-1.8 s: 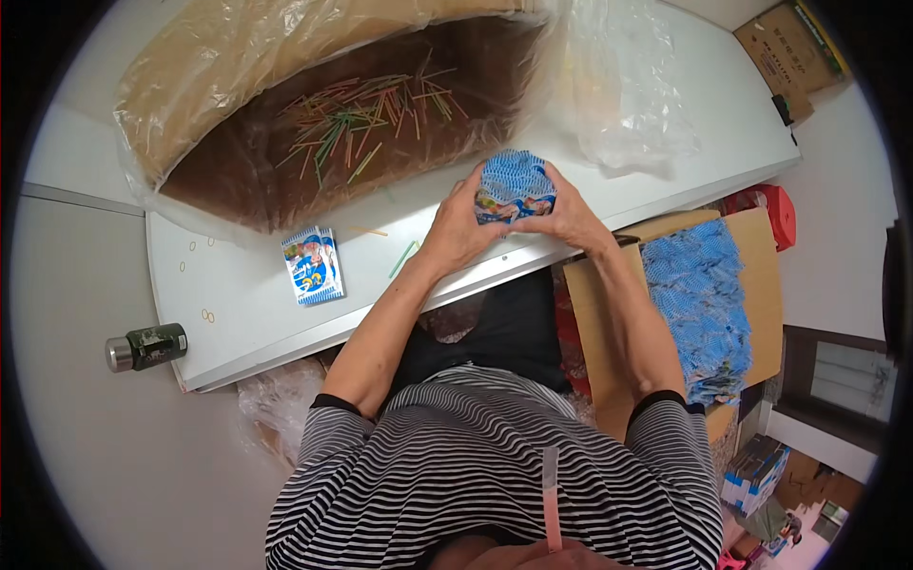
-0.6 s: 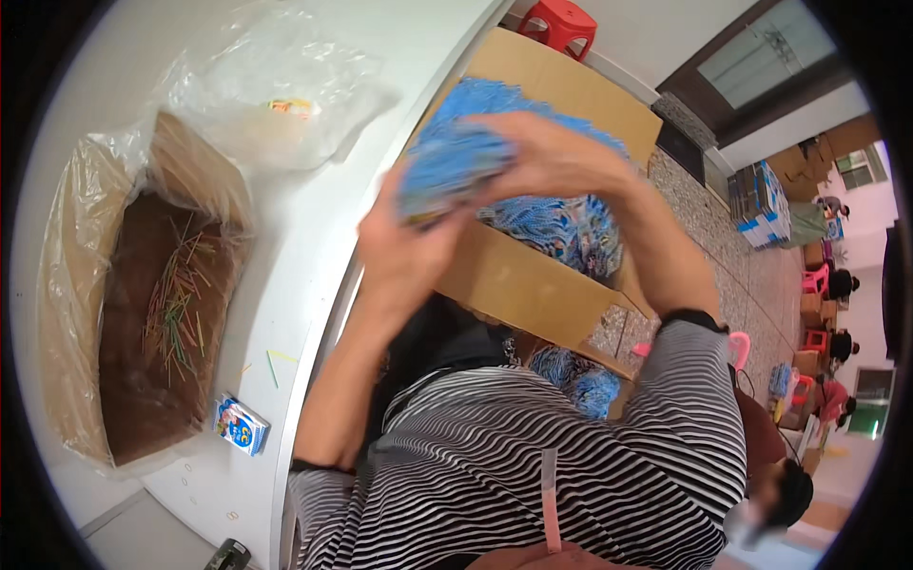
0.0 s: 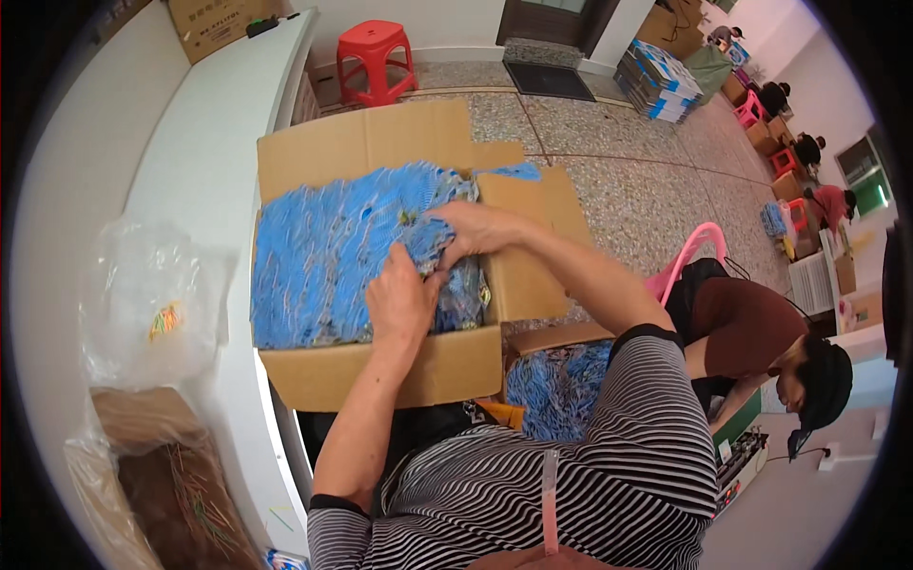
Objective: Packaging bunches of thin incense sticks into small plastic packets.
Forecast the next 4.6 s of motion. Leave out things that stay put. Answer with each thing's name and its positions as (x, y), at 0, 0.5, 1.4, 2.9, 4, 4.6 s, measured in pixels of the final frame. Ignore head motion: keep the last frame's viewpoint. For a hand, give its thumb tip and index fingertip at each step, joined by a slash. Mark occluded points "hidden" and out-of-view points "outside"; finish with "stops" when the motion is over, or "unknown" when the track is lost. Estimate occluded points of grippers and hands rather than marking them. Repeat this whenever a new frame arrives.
stack of blue packets: (425, 239) (420, 236) (433, 263) hidden hidden hidden
left hand: (436, 275)/(404, 261) (431, 276)/(390, 246) (415, 277)/(390, 251) outside (193, 553)/(189, 565) (197, 568)/(197, 566)
right hand: (446, 270)/(420, 241) (450, 244)/(436, 198) (455, 261)/(456, 249) (186, 509)/(165, 507) (155, 510)/(155, 506) (200, 494)/(189, 480)

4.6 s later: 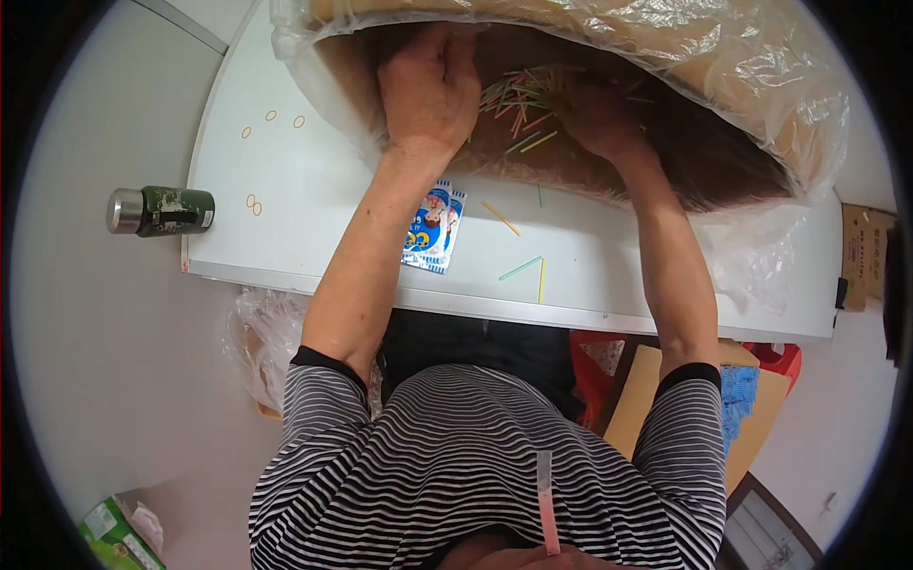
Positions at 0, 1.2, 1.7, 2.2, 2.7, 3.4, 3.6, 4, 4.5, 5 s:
small blue printed packet: (429, 227) (429, 227) (429, 227) (429, 227) (429, 227) (429, 227) (432, 217) (426, 220) (450, 237) (529, 265)
bunch of thin colored sticks: hidden hidden (615, 103) (618, 113) (598, 134) (594, 125) (591, 124) (592, 126) (606, 136) (605, 193)
left hand: (474, 39)/(470, 36) (494, 87)/(456, 41) (616, 123)/(577, 80) (601, 127)/(598, 116) (515, 98)/(564, 101) (448, 206)/(407, 197) (429, 206)/(399, 212) (404, 206)/(393, 221) (445, 226)/(451, 230) (528, 256)/(521, 267)
right hand: (556, 99)/(571, 87) (586, 80)/(579, 60) (616, 90)/(596, 88) (615, 99)/(595, 101) (592, 120)/(589, 112) (588, 120)/(583, 109) (585, 125)/(577, 114) (588, 120)/(580, 110) (629, 116)/(621, 103) (628, 170)/(619, 150)

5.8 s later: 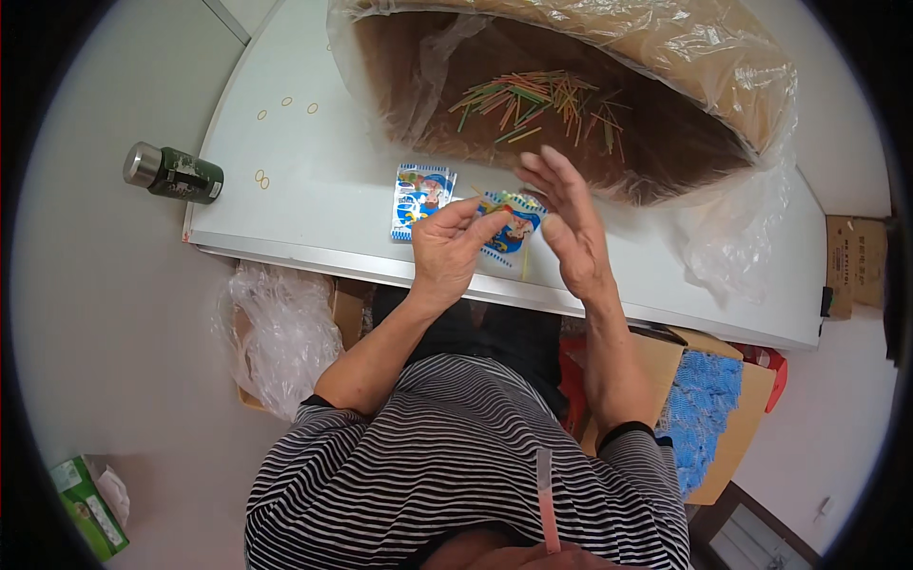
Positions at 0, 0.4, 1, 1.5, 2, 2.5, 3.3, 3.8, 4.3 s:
small blue printed packet: (506, 228) (545, 244) (631, 265) stops
bunch of thin colored sticks: hidden hidden hidden hidden hidden hidden (563, 105) (532, 131) (534, 140)
left hand: (503, 221)/(505, 202) (529, 251)/(525, 224) (419, 208)/(397, 208) (421, 213)/(403, 210) (422, 214)/(404, 211) (421, 214)/(401, 212) (481, 105)/(528, 115) (480, 119)/(518, 121) (483, 119)/(534, 123)
right hand: (530, 224)/(521, 188) (569, 249)/(571, 244) (634, 223)/(641, 204) (504, 94)/(490, 85) (503, 84)/(498, 71) (512, 70)/(509, 63) (552, 100)/(537, 97) (519, 131)/(517, 122) (521, 138)/(522, 127)

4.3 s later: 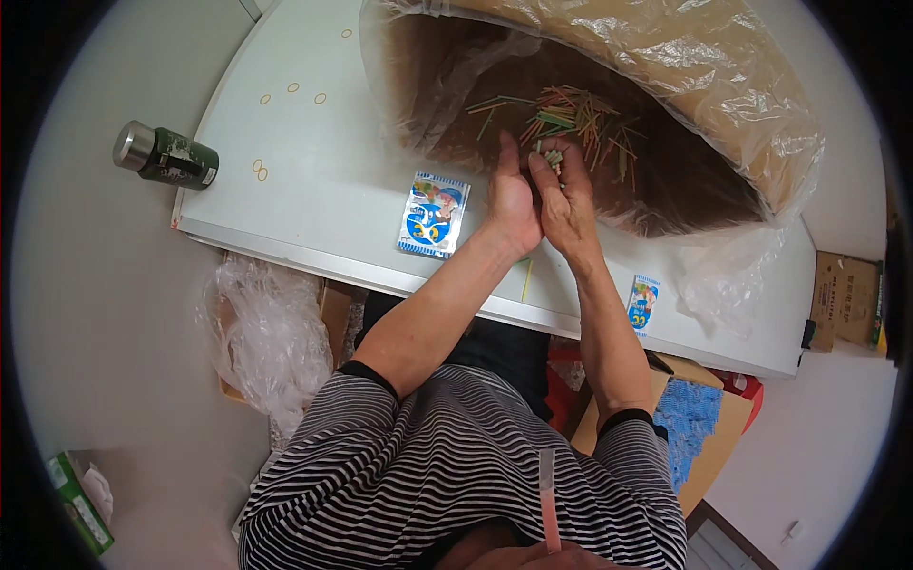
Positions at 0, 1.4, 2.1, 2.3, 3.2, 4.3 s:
small blue printed packet: (432, 215) (432, 215) (437, 215) (436, 215) (437, 206) (519, 252)
bunch of thin colored sticks: (551, 161) (607, 122) (584, 137) (581, 138) (598, 170) (557, 218)
left hand: (500, 133)/(551, 143) (411, 206)/(385, 190) (422, 224)/(393, 209) (423, 225)/(399, 212) (422, 202)/(422, 190) (510, 237)/(510, 227)
right hand: (539, 158)/(540, 146) (609, 107)/(602, 97) (575, 132)/(568, 131) (571, 130)/(564, 129) (626, 149)/(619, 144) (585, 189)/(577, 180)

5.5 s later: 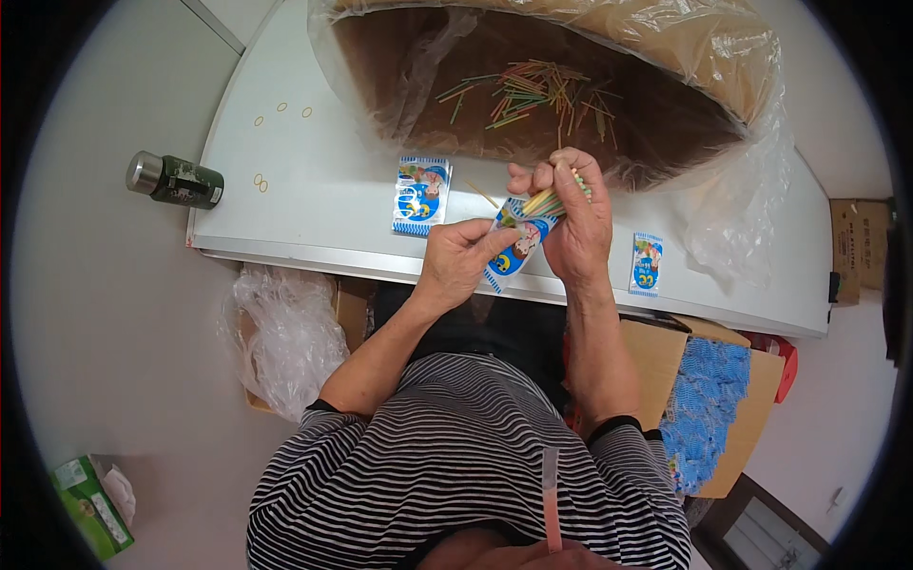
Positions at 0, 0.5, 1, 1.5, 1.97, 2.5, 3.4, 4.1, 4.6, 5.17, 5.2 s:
small blue printed packet: (514, 242) (528, 263) (572, 255) (651, 259) (634, 216) stops
small blue printed packet: (421, 194) (421, 194) (421, 194) (429, 193) (415, 195) (403, 185) (403, 161) stops
bunch of thin colored sticks: hidden hidden hidden hidden hidden hidden (582, 69) (563, 95) (554, 99) stops
left hand: (513, 235)/(517, 238) (485, 227)/(489, 225) (506, 242)/(504, 210) (426, 192)/(404, 180) (403, 195)/(391, 200) (394, 198)/(387, 198) (384, 187)/(354, 168) (554, 43)/(554, 46) (551, 65)/(550, 68) (518, 93)/(552, 97) (514, 90)/(549, 91)
right hand: (567, 169)/(555, 157) (505, 228)/(490, 199) (553, 260)/(558, 251) (651, 250)/(655, 260) (600, 136)/(593, 116) (553, 76)/(545, 66) (575, 70)/(568, 68) (550, 85)/(543, 98) (554, 77)/(534, 85) (566, 61)/(562, 66) (563, 61)/(559, 66)

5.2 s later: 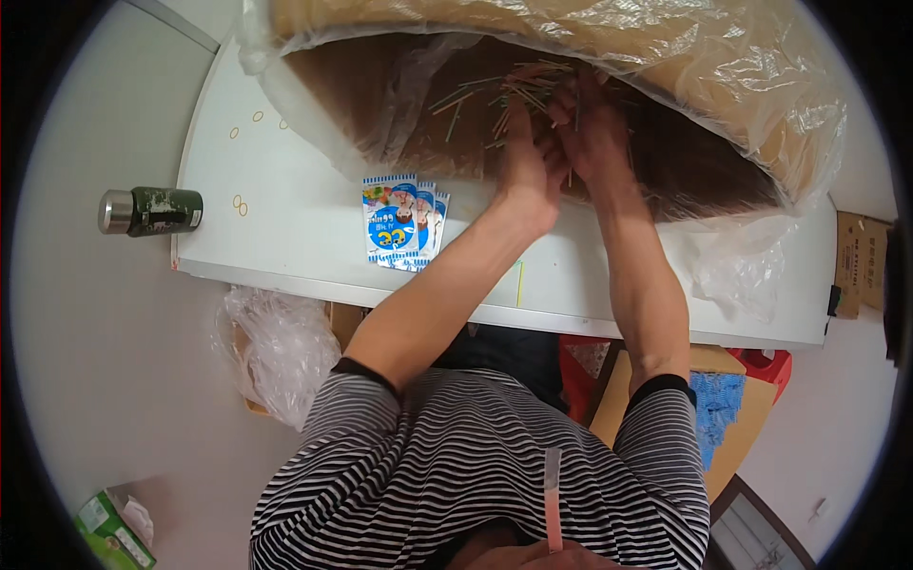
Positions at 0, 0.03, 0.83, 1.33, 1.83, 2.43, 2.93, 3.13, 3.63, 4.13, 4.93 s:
bunch of thin colored sticks: (564, 121) (560, 120) (562, 103) (566, 109) (560, 140) (569, 134) (560, 157) (560, 161) (542, 141) (571, 122) (577, 127)
left hand: (518, 104)/(558, 107) (513, 101)/(554, 101) (503, 89)/(549, 79) (528, 81)/(565, 81) (568, 90)/(570, 95) (566, 122)/(558, 133) (568, 97)/(575, 106) (575, 106)/(573, 109) (486, 109)/(538, 110) (464, 180)/(437, 156) (378, 209)/(381, 210)
right hand: (576, 68)/(572, 73) (573, 68)/(569, 74) (548, 95)/(544, 86) (565, 90)/(553, 85) (545, 121)/(533, 111) (580, 93)/(569, 107) (565, 112)/(544, 108) (574, 112)/(546, 106) (561, 103)/(556, 100) (569, 103)/(564, 93) (593, 103)/(586, 90)

